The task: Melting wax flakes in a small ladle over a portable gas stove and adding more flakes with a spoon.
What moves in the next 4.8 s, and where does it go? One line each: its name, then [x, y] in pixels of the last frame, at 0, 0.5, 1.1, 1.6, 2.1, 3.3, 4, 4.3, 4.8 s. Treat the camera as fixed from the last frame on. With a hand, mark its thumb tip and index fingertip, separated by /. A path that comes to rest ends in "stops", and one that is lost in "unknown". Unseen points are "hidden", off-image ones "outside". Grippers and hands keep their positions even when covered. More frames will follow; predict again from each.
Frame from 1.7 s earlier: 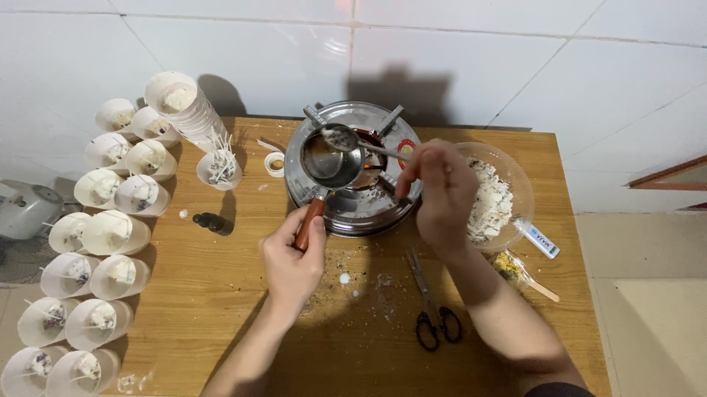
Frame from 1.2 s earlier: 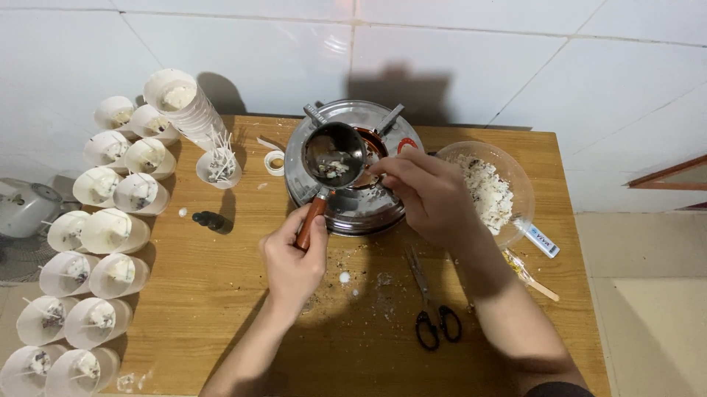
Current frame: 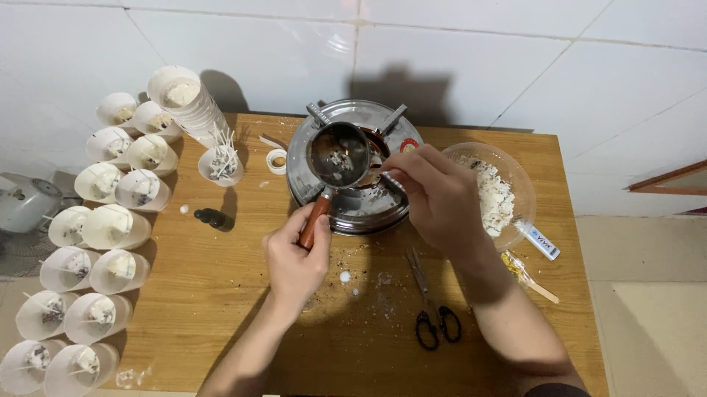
metal spoon: [368, 168] [372, 168] [369, 166] [368, 175] [369, 166] [362, 171] [368, 178] [352, 190] [373, 160]
right hand: [392, 164]/[381, 167] [415, 149]/[393, 181] [405, 171]/[388, 183] [401, 175]/[385, 192] [393, 172]/[379, 172] [390, 174]/[374, 188] [397, 176]/[378, 183] [359, 216]/[352, 218] [423, 153]/[397, 172]

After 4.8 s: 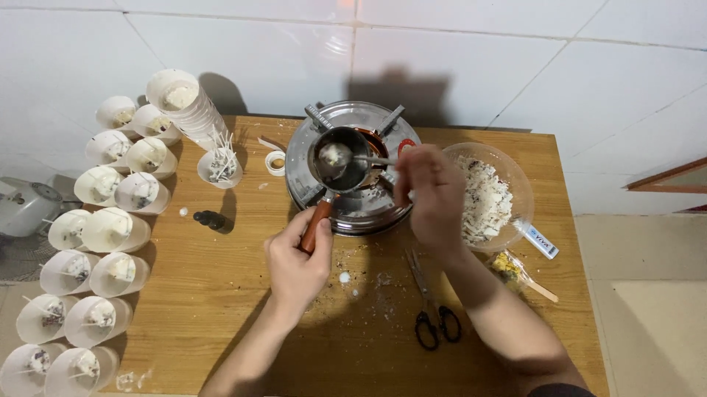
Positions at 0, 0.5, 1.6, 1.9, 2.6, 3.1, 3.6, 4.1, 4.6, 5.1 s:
metal spoon: [370, 160] [359, 174] [366, 168] [349, 195] [366, 165] [367, 163] [368, 176] [371, 166] stops
right hand: [420, 152]/[394, 172] [381, 178]/[364, 185] [388, 174]/[380, 182] [351, 223]/[349, 224] [396, 168]/[376, 176] [393, 169]/[379, 179] [385, 175]/[375, 189] [390, 162]/[378, 176] [404, 162]/[396, 187] [387, 173]/[379, 170]

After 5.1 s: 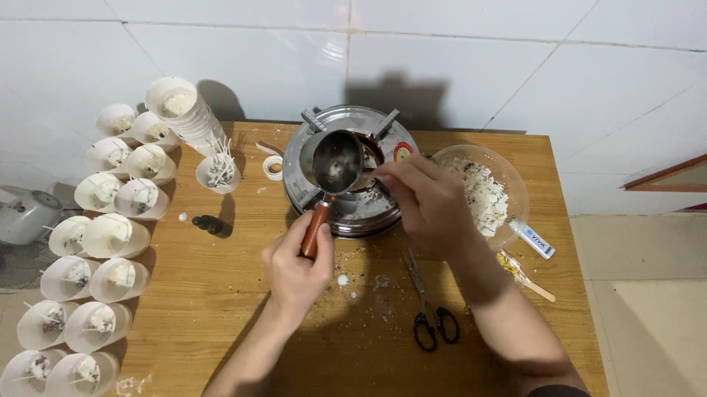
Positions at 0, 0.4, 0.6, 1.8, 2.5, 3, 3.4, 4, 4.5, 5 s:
right hand: [382, 175]/[374, 172] [392, 178]/[368, 193] [416, 157]/[397, 172] [413, 156]/[395, 174] [384, 185]/[370, 192] [380, 178]/[371, 193] [385, 172]/[376, 183] [387, 169]/[380, 180] [379, 172]/[365, 181] [395, 171]/[371, 198]

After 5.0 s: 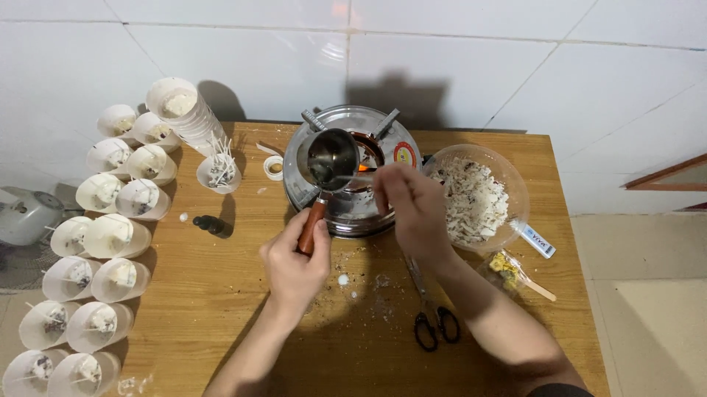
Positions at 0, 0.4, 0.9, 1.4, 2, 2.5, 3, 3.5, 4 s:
metal spoon: [358, 178] [359, 174] [365, 171] [371, 158] [366, 169] [375, 158] [367, 173] [374, 161] [364, 173]
right hand: [394, 170]/[371, 197] [382, 172]/[366, 183] [403, 153]/[389, 170] [412, 159]/[392, 172] [408, 147]/[396, 166] [419, 156]/[398, 176] [404, 151]/[396, 173] [409, 160]/[391, 178] [404, 153]/[394, 173]

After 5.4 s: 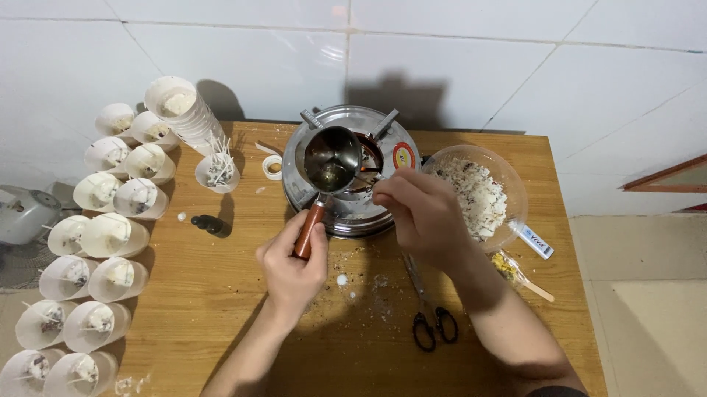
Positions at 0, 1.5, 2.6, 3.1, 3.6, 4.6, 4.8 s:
small steel ladle with wooden handle: [329, 167] [334, 169] [339, 170] stops
metal spoon: [360, 180] [366, 171] [365, 164] [361, 184] [374, 176] [374, 177] [361, 181]
right hand: [375, 192]/[369, 200] [389, 176]/[382, 191] [389, 169]/[378, 169] [384, 173]/[365, 177] [393, 169]/[383, 179] [399, 170]/[382, 173] [392, 174]/[373, 180]

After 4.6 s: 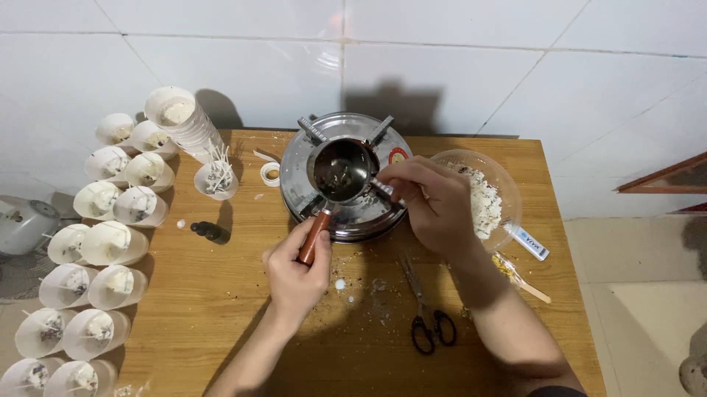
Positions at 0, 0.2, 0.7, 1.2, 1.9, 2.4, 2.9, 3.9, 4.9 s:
small steel ladle with wooden handle: [339, 176] [337, 176] [337, 176] [329, 173] [339, 176] [334, 175] [343, 177] [343, 179] [352, 183]
metal spoon: [369, 181] [357, 185] [364, 177] [364, 175] [379, 158] [368, 175] [379, 165] [386, 159] [384, 186]
right hand: [394, 173]/[377, 177] [387, 177]/[368, 184] [390, 176]/[374, 185] [398, 161]/[386, 169] [417, 166]/[401, 171] [402, 157]/[392, 166] [416, 165]/[399, 173] [427, 157]/[408, 165] [407, 168]/[401, 182]

